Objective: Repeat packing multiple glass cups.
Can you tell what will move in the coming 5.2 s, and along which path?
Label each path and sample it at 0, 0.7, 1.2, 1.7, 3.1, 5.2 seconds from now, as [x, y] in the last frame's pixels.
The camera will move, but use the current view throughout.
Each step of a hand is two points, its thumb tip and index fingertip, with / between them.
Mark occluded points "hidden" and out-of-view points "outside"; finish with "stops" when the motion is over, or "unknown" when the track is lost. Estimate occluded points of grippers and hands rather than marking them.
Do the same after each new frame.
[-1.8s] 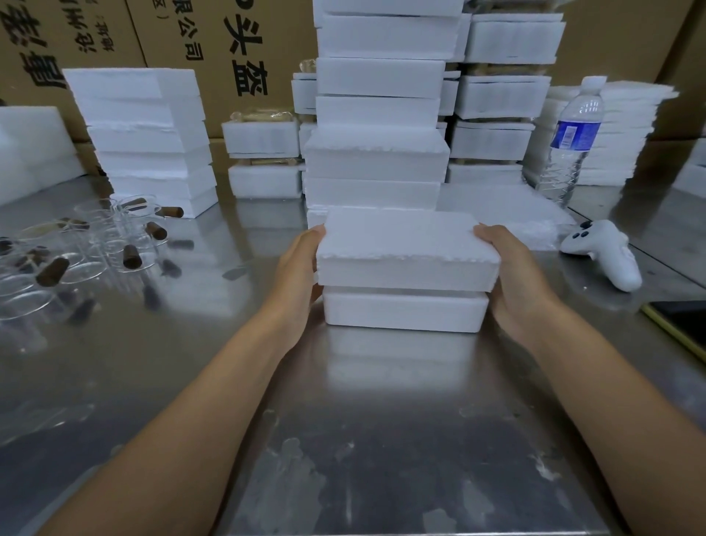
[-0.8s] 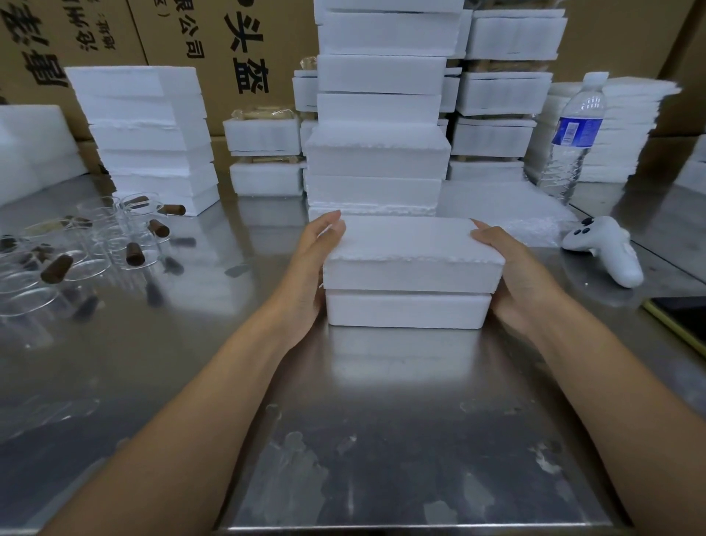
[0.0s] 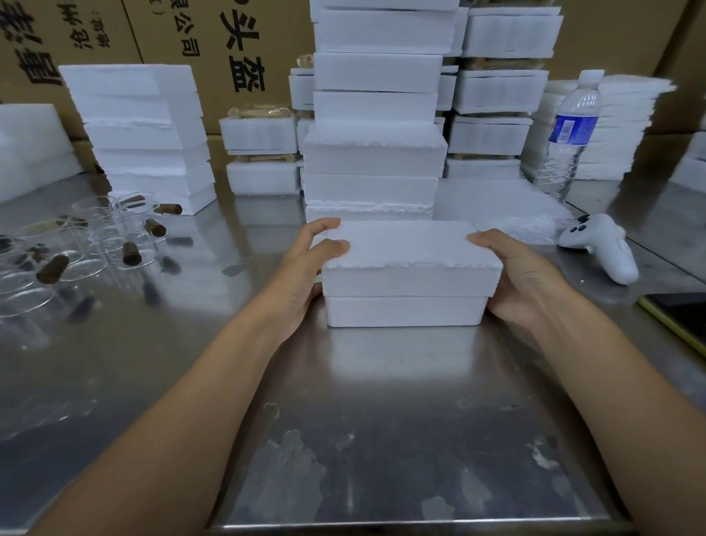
white foam box lid: [411, 256] [413, 255] [412, 258] [392, 243] [377, 71] [382, 72]
white foam box base: [405, 311] [408, 312] [406, 314] [384, 306] [375, 118] [378, 118]
white foam box lid: [127, 80] [127, 80] [127, 80] [127, 80] [127, 80] [141, 72]
white foam box base: [135, 107] [135, 107] [135, 107] [135, 107] [135, 107] [159, 101]
left hand: [355, 249]/[355, 227] [343, 232]/[333, 220] [358, 247]/[360, 258] [335, 229]/[328, 227] [317, 230]/[344, 230] [160, 113]/[135, 55]
right hand: [457, 243]/[460, 244] [463, 226]/[443, 231] [449, 248]/[440, 246] [443, 239]/[429, 232] [445, 48]/[446, 72] [307, 286]/[294, 272]

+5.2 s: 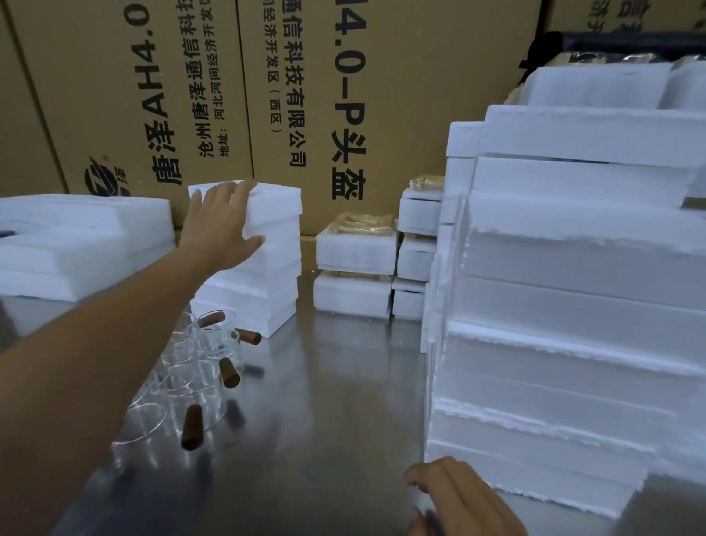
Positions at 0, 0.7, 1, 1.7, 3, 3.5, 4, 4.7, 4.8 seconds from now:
white foam box lid: [254, 201] [257, 189] [268, 149] hidden outside outside outside outside outside
white foam box base: [265, 229] [270, 220] [286, 196] outside outside outside outside outside outside
left hand: [262, 236]/[251, 181] [271, 239]/[278, 169] [286, 221]/[289, 135] outside outside [331, 514]/[184, 496] outside/[164, 534] [190, 429]/[186, 446] [199, 427]/[196, 428]
right hand: [422, 528]/[408, 513] outside/[410, 508] outside/[405, 499] outside/[473, 506] outside outside outside outside/[683, 518] outside/[696, 510]

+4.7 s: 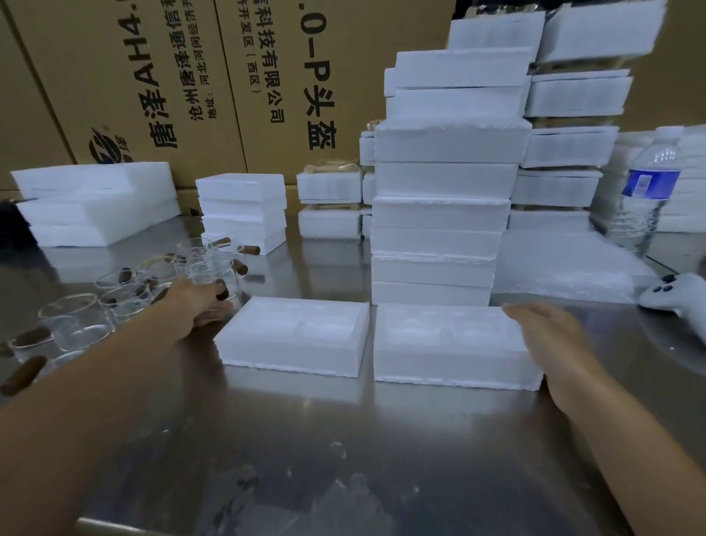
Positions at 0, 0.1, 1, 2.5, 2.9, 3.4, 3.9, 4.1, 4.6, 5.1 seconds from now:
glass cup with wooden handle: [212, 276] [215, 275] [228, 234] [437, 260] [397, 254] [399, 249] [383, 237] [358, 232] [327, 217] [419, 249]
bubble wrap sheet: [568, 262] [568, 262] [568, 262] [568, 262] [568, 262] [565, 257] [547, 229] [565, 220] [456, 323] [454, 367]
left hand: [219, 288]/[219, 296] [225, 288]/[223, 291] [262, 246]/[262, 255] [424, 248]/[439, 254] [387, 247]/[410, 245] [391, 245]/[413, 237] [372, 233]/[397, 226] [347, 227]/[375, 224] [314, 222]/[356, 212] [426, 256]/[427, 222]
right hand: [503, 301]/[513, 299] [505, 297]/[521, 293] [502, 297]/[539, 275] [499, 268]/[478, 271] [552, 245]/[549, 237] [504, 282]/[520, 267] [585, 208]/[571, 229] [581, 182]/[567, 195] [385, 357]/[391, 358] [469, 284]/[487, 230]

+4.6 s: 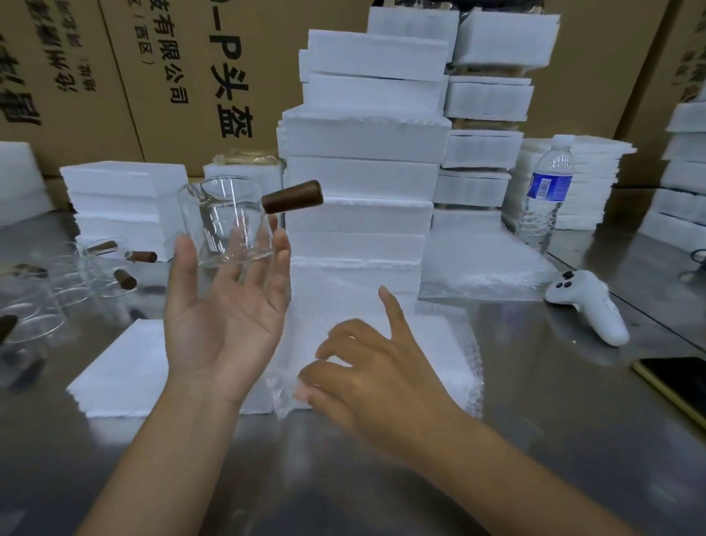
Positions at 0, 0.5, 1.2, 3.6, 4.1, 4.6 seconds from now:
glass cup with wooden handle: [226, 220] [338, 261] [442, 233] [367, 288] [367, 288] [318, 270]
bubble wrap sheet: [381, 343] [379, 395] [379, 395] [442, 325] [439, 321] [377, 290]
left hand: [193, 230]/[259, 215] [337, 276]/[344, 228] [432, 371]/[424, 350] [352, 280]/[339, 249] [361, 279]/[342, 257] [309, 267]/[322, 239]
right hand: [301, 390]/[311, 386] [393, 298]/[410, 237] [465, 259]/[458, 251] unknown

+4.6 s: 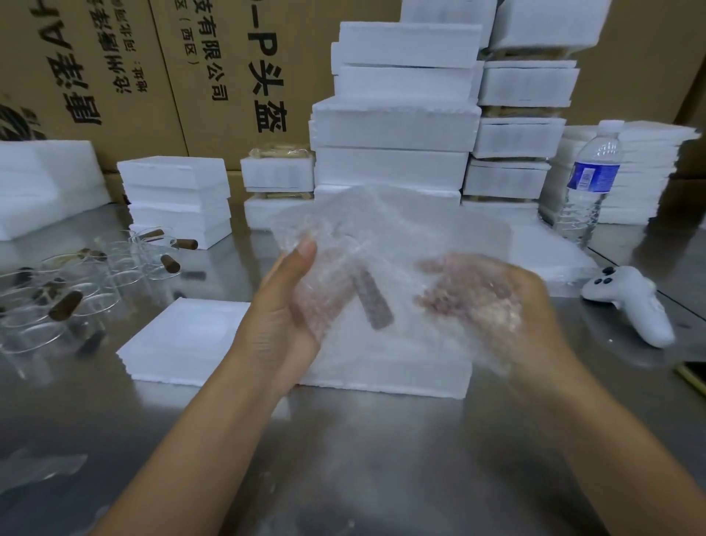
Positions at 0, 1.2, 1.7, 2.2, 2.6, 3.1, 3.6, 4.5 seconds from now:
glass cup with wooden handle: [340, 254] [387, 295] [400, 322] [395, 326] [398, 326] [390, 325] [387, 302] [350, 312]
bubble wrap sheet: [397, 276] [479, 254] [411, 271] [408, 296] [406, 307] [398, 322] [393, 299] [372, 309]
left hand: [330, 251]/[345, 225] [408, 321]/[403, 261] [440, 353]/[410, 286] [441, 352]/[416, 300] [441, 357]/[416, 267] [423, 349]/[410, 304] [422, 339]/[390, 250] [366, 330]/[358, 266]
right hand: [442, 262]/[419, 260] [465, 257]/[465, 258] [428, 278]/[421, 310] [419, 276]/[436, 274] [425, 291]/[415, 313] [417, 285]/[400, 274] [436, 274]/[396, 277] [408, 304]/[407, 305]

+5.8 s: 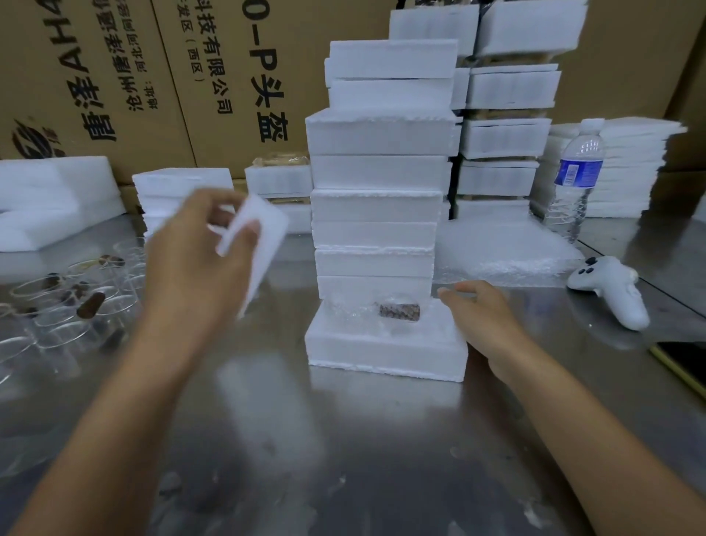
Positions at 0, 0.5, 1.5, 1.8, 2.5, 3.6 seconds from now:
white foam box lid: [252, 249] [338, 227] [385, 296] [384, 302] [385, 299] outside
white foam box base: [386, 344] [386, 344] [381, 357] [381, 359] [386, 357] [377, 87]
left hand: [248, 211]/[249, 187] [274, 225]/[282, 201] [332, 283]/[333, 252] [326, 280]/[333, 261] [328, 289]/[335, 289] [298, 271]/[325, 266]
right hand: [439, 283]/[448, 280] [470, 230]/[454, 233] [448, 270]/[446, 282] [444, 276]/[434, 288] [425, 286]/[423, 302] outside

